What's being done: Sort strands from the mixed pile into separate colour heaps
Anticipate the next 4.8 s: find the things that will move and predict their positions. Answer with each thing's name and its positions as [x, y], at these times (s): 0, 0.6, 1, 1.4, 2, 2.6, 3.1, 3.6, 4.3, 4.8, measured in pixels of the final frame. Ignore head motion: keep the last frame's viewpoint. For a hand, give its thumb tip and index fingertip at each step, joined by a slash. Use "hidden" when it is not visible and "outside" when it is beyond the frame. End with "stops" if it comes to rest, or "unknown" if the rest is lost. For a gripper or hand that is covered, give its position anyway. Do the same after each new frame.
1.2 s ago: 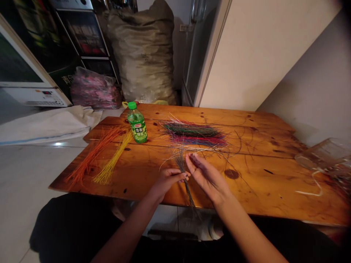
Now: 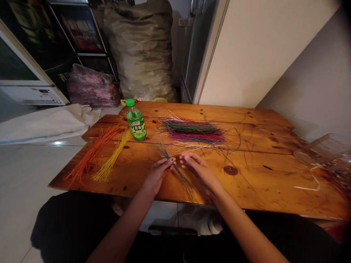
left hand: [174, 162]/[175, 161] [176, 162]/[178, 168] [175, 166]/[177, 169] [174, 163]/[175, 168] [167, 158]/[168, 157] [168, 159]/[168, 157] [168, 159]/[168, 157] [168, 159]/[169, 158] [171, 160]/[172, 161] [172, 160]/[172, 161]
right hand: [186, 157]/[183, 156] [178, 166]/[171, 170] [178, 169]/[174, 173] [177, 167]/[172, 172] [195, 159]/[193, 159] [189, 162]/[189, 160] [189, 160]/[187, 161] [198, 152]/[197, 152] [179, 164]/[177, 166] [178, 165]/[175, 166]

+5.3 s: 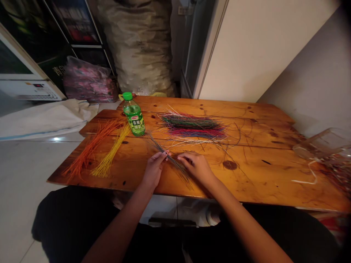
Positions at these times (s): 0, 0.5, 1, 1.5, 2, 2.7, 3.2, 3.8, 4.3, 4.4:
bundle of grey strands: [169, 158] [165, 155] [164, 154] [164, 153] [164, 154] [163, 154] [162, 153] [163, 154] [172, 159] [172, 159]
left hand: [168, 154]/[167, 155] [160, 150]/[159, 149] [159, 150]/[158, 149] [159, 150]/[159, 149] [160, 150]/[159, 149] [159, 150]/[158, 149] [158, 150]/[157, 149] [158, 149]/[158, 149] [171, 155]/[171, 157] [171, 155]/[171, 157]
right hand: [180, 158]/[176, 160] [194, 150]/[192, 151] [197, 149]/[194, 149] [193, 150]/[191, 152] [193, 151]/[191, 153] [200, 148]/[199, 149] [187, 160]/[186, 162] [196, 150]/[195, 152] [181, 157]/[179, 157] [178, 159]/[177, 159]

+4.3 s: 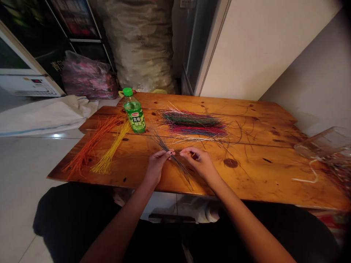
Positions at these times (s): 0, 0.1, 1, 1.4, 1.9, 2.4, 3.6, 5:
bundle of grey strands: [172, 156] [173, 156] [166, 155] [167, 155] [163, 151] [164, 152] [165, 152] [176, 157]
left hand: [172, 152]/[172, 154] [172, 153]/[172, 154] [163, 150]/[161, 149] [163, 150]/[161, 149] [159, 147]/[158, 146] [160, 148]/[158, 147] [160, 148]/[158, 147] [177, 156]/[176, 160]
right hand: [182, 154]/[180, 154] [179, 157]/[177, 156] [187, 160]/[185, 160] [187, 161]/[186, 161] [191, 158]/[189, 157] [191, 158]/[190, 159] [188, 158]/[188, 159] [180, 157]/[179, 157]

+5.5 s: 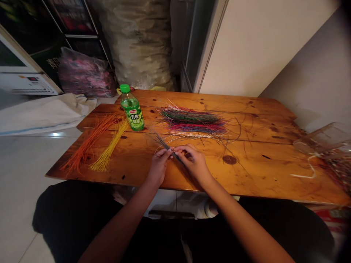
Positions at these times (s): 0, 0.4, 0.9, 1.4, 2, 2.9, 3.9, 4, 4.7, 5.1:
left hand: [173, 151]/[173, 152] [171, 150]/[170, 151] [170, 149]/[170, 150] [173, 152]/[173, 153] [175, 153]/[173, 161] [173, 153]/[173, 159] [169, 150]/[170, 150] stops
right hand: [177, 153]/[175, 152] [179, 155]/[178, 154] [183, 158]/[182, 158] [184, 149]/[180, 154] [177, 154]/[176, 163] [175, 156]/[176, 164] [187, 146]/[186, 146] [187, 146]/[186, 147] [190, 150]/[189, 150] [203, 137]/[201, 137]

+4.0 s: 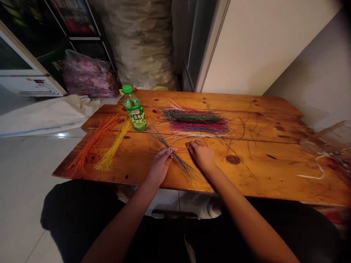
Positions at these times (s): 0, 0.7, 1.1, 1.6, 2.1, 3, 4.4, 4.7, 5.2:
right hand: [189, 146]/[189, 147] [192, 149]/[192, 150] [206, 137]/[204, 137] [235, 134]/[240, 135] [182, 165]/[176, 164] [187, 156]/[183, 153] [215, 136]/[213, 130] [203, 149]/[203, 150] [210, 141]/[211, 143]

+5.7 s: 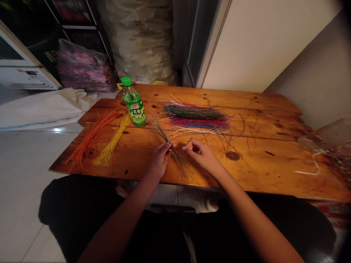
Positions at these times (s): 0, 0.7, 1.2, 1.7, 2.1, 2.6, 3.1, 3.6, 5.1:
right hand: [183, 149]/[187, 152] [187, 153]/[188, 156] [184, 158]/[187, 161] [189, 146]/[185, 139] [189, 145]/[185, 140] [188, 146]/[186, 144] [188, 146]/[189, 149] [189, 155]/[189, 153] [186, 152]/[186, 153]

